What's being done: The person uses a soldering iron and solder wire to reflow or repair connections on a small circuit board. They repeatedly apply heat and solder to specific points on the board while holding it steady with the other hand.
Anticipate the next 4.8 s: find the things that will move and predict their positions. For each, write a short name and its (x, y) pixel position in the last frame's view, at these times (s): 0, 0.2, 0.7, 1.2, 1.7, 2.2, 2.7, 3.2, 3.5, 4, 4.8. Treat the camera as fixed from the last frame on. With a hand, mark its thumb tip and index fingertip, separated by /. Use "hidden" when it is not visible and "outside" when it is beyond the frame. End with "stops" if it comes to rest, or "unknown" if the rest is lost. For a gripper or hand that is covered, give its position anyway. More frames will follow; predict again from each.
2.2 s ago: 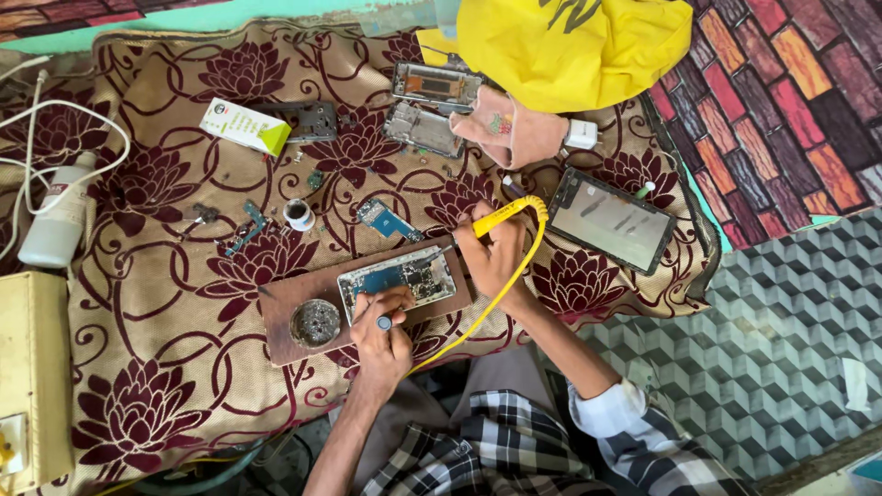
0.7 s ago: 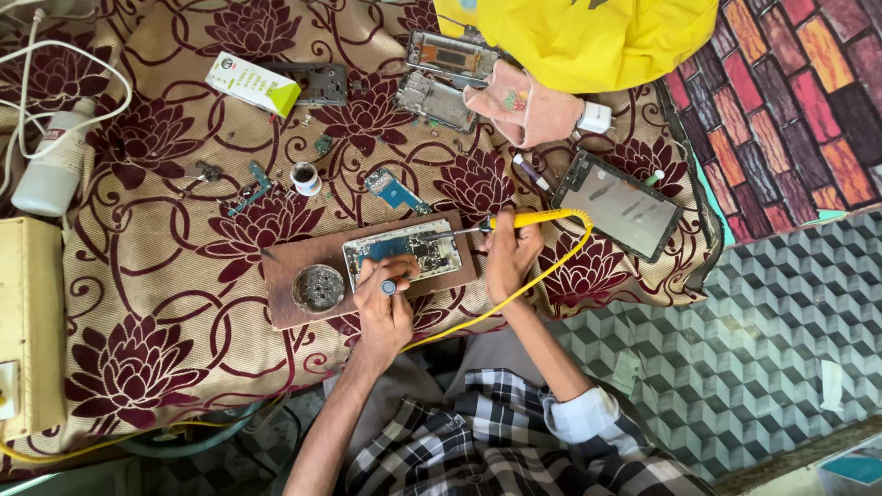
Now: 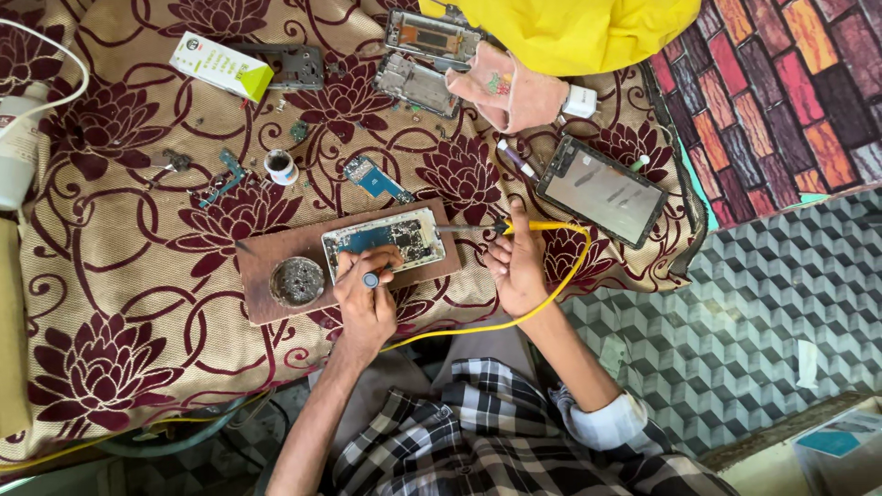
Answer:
yellow soldering iron: (515, 226) (521, 226) (501, 243) (495, 248) (488, 253) (486, 266) (483, 264) (487, 270) (486, 253) (490, 261) (485, 273)
right hand: (518, 207)/(513, 223) (532, 210)/(519, 229) (501, 234)/(501, 237) (495, 235)/(497, 250) (482, 246)/(490, 259) (486, 253)/(490, 276) (485, 254)/(482, 265) (488, 257)/(481, 275) (487, 242)/(479, 249) (491, 250)/(488, 266) (481, 264)/(481, 270)

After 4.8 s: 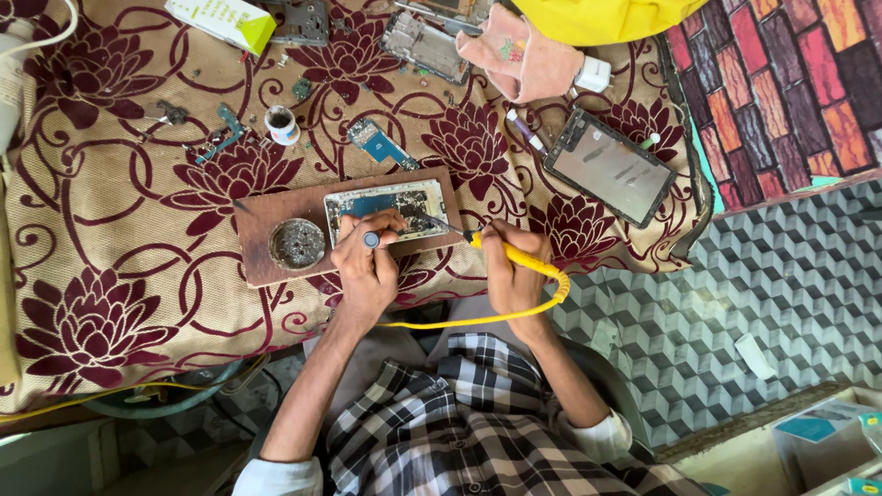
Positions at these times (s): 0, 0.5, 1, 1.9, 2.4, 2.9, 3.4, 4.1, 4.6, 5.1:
yellow soldering iron: (491, 244) (507, 239) (536, 240) (548, 231) (399, 276) (369, 274) (364, 276) (365, 269) (356, 290) (358, 281)
small screwdriver with blue cap: (373, 238) (380, 243) (378, 243) (323, 262) (213, 285) (235, 276) (237, 277) (242, 288) stops
left hand: (378, 235)/(392, 233) (384, 231)/(395, 237) (382, 232)/(395, 233) (319, 262)/(335, 245) (199, 296)/(218, 261) (235, 277)/(255, 250) (236, 279)/(256, 247) (242, 291)/(269, 274) (244, 284)/(272, 277) (252, 281)/(275, 282)
right hand: (487, 234)/(487, 241) (522, 226)/(505, 246) (544, 244)/(544, 237) (563, 257)/(555, 226) (400, 282)/(404, 262) (362, 278)/(357, 258) (358, 275)/(353, 257) (362, 279)/(353, 259) (351, 289)/(341, 262) (350, 288)/(340, 266)

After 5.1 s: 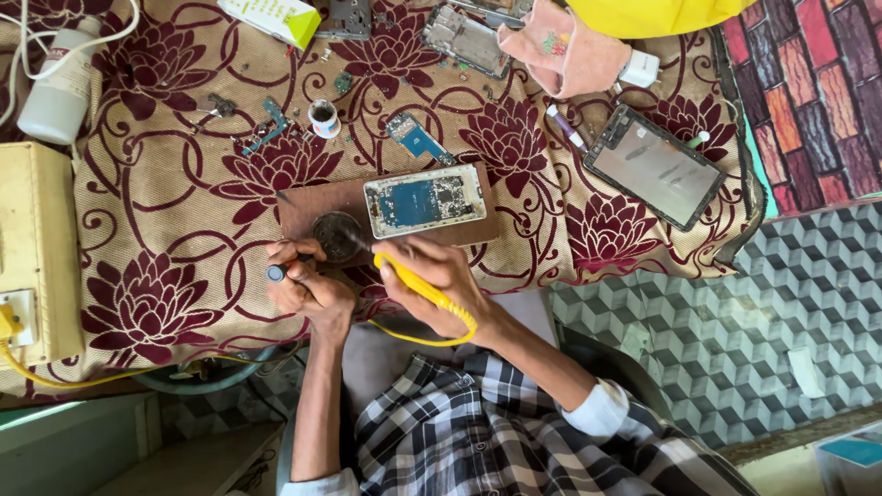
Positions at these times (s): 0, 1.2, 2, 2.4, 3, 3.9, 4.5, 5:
yellow soldering iron: (394, 269) (393, 266) (395, 276) (383, 276) (539, 215) (553, 206) (534, 212) (509, 159)
small screwdriver with blue cap: (288, 267) (284, 270) (289, 275) (288, 272) (285, 267) (392, 221) (408, 224) (412, 221)
left hand: (294, 262)/(314, 265) (288, 265)/(308, 259) (291, 267)/(307, 263) (295, 268)/(309, 262) (293, 271)/(307, 245) (395, 212)/(406, 207) (412, 217)/(421, 221) (416, 221)/(428, 223)
right hand: (387, 275)/(378, 253) (388, 276)/(381, 254) (384, 275)/(376, 252) (378, 279)/(371, 258) (528, 228)/(533, 197) (578, 201)/(551, 199) (549, 198)/(533, 204) (501, 146)/(516, 169)

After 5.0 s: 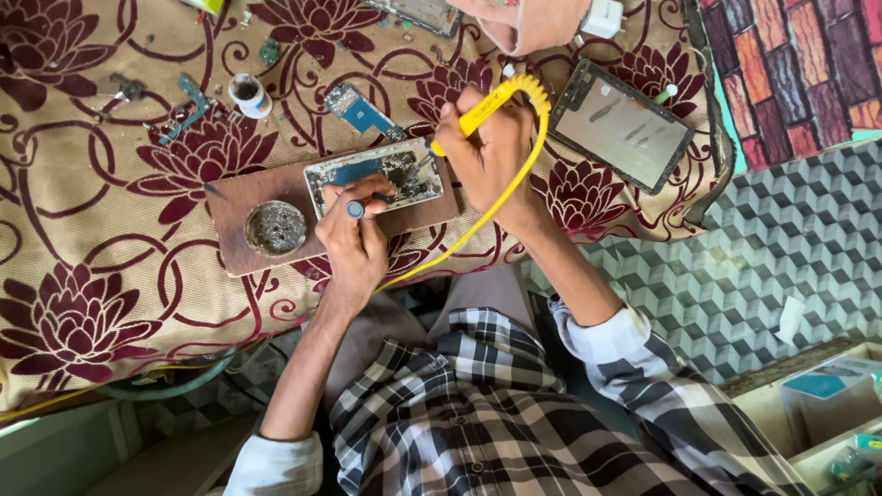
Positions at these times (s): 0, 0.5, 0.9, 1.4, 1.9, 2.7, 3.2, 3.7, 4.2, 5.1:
yellow soldering iron: (458, 131) (465, 127) (446, 114) (414, 94) (439, 122) (520, 149) (518, 159) (517, 160) (510, 167) (501, 183)
right hand: (448, 116)/(467, 142) (452, 113)/(463, 137) (425, 103)/(446, 122) (390, 102)/(411, 111) (426, 107)/(443, 126) (535, 127)/(519, 139) (545, 153)/(517, 148) (542, 160)/(516, 157) (535, 156)/(511, 164) (510, 170)/(501, 183)

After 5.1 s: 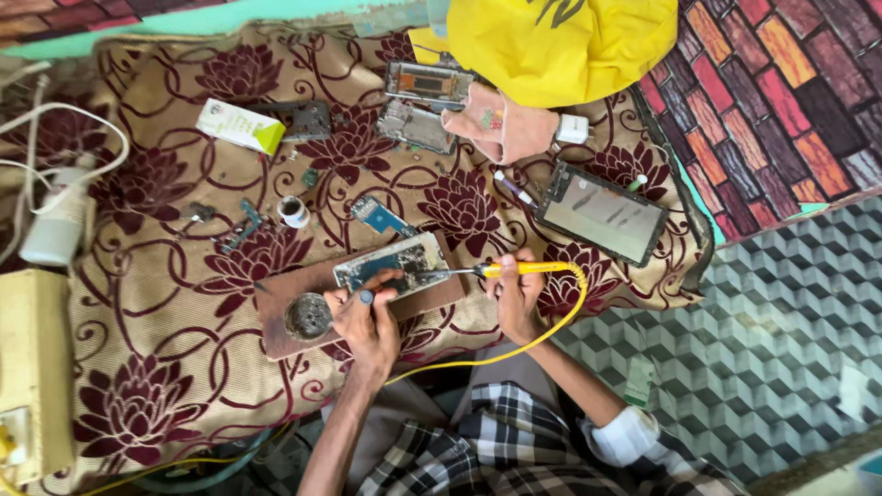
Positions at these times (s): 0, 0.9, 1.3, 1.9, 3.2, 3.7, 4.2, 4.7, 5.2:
yellow soldering iron: (502, 270) (500, 270) (498, 270) (493, 273) (452, 219) (466, 242) (476, 240) (503, 252) (496, 266)
small screwdriver with blue cap: (369, 295) (367, 296) (373, 294) (384, 299) (384, 294) (383, 293) (383, 296) (385, 298) (385, 305)
right hand: (508, 259)/(502, 270) (508, 256)/(503, 271) (508, 256)/(500, 269) (502, 257)/(494, 269) (430, 213)/(450, 227) (450, 234)/(464, 251) (467, 225)/(470, 244) (513, 239)/(498, 249) (504, 252)/(490, 264)

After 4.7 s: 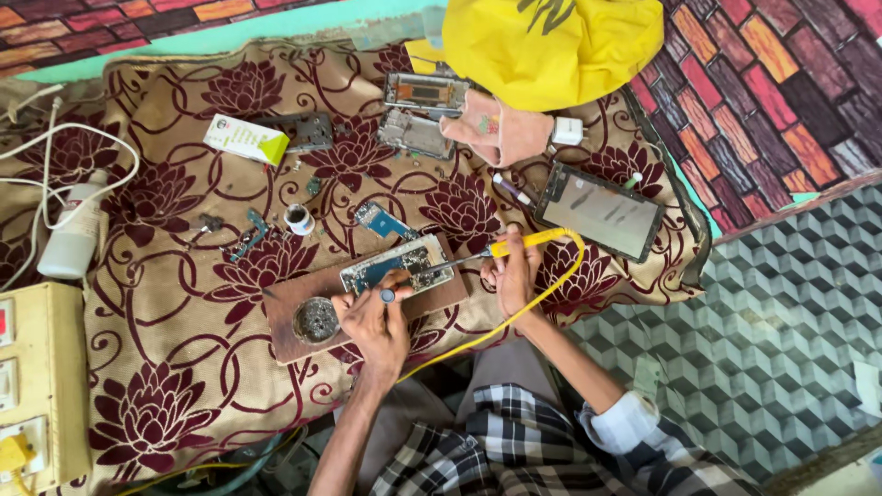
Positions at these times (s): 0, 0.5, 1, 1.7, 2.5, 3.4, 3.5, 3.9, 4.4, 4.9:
yellow soldering iron: (504, 247) (497, 261) (469, 233) (477, 253) (494, 256) (513, 252) (511, 249) (512, 253) (505, 270) (498, 276)
right hand: (513, 234)/(499, 245) (505, 246)/(492, 259) (452, 225)/(467, 244) (462, 244)/(475, 260) (492, 245)/(483, 261) (533, 246)/(514, 247) (528, 247)/(510, 245) (519, 249)/(505, 242) (506, 263)/(497, 266) (497, 269)/(494, 272)

